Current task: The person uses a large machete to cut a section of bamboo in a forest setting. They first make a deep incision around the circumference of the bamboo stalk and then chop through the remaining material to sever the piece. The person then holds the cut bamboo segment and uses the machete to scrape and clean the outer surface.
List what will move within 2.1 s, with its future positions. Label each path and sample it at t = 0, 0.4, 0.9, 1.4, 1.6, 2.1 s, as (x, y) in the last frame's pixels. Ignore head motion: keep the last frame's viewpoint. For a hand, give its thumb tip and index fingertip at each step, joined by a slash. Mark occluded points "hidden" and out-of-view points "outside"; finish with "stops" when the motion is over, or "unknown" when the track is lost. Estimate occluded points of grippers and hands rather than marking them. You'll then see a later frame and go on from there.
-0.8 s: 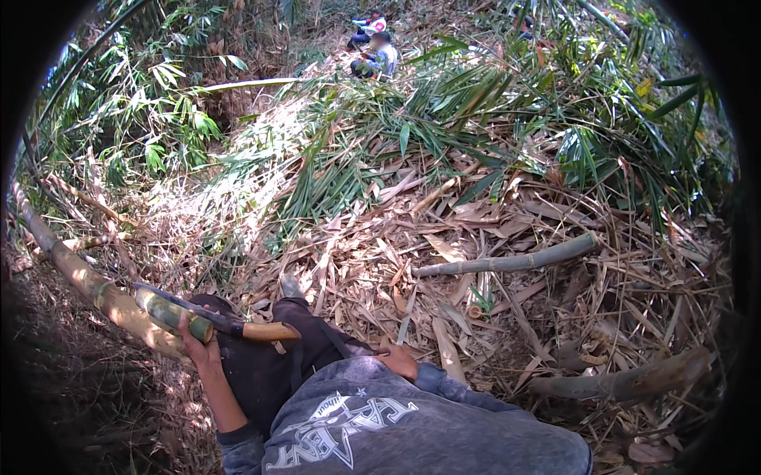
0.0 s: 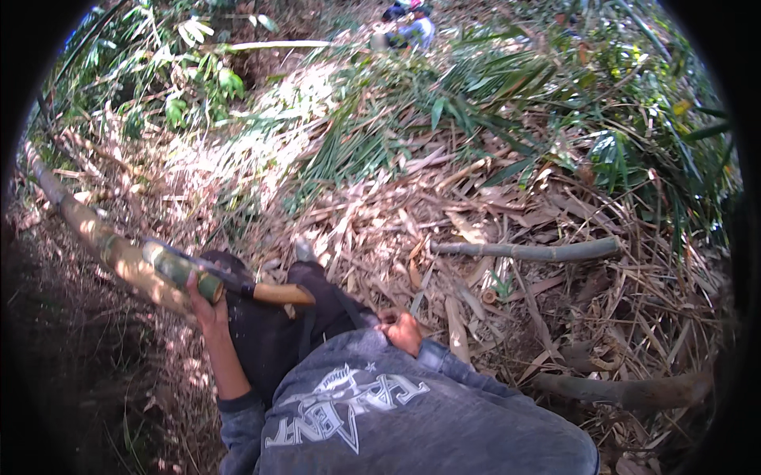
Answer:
short green bamboo segment: (182, 271) (178, 274) (179, 273) (180, 273) (177, 276) (189, 251)
black smartphone: hidden hidden (387, 335) (397, 339) (412, 317) (266, 272)
left hand: (191, 274)/(196, 264) (188, 273)/(195, 265) (187, 274)/(195, 267) (185, 274)/(195, 267) (184, 275)/(193, 267) (209, 258)/(209, 258)
right hand: (375, 328)/(380, 317) (387, 327)/(383, 331) (393, 330)/(388, 331) (395, 348)/(389, 337) (422, 350)/(421, 317) (289, 308)/(290, 247)

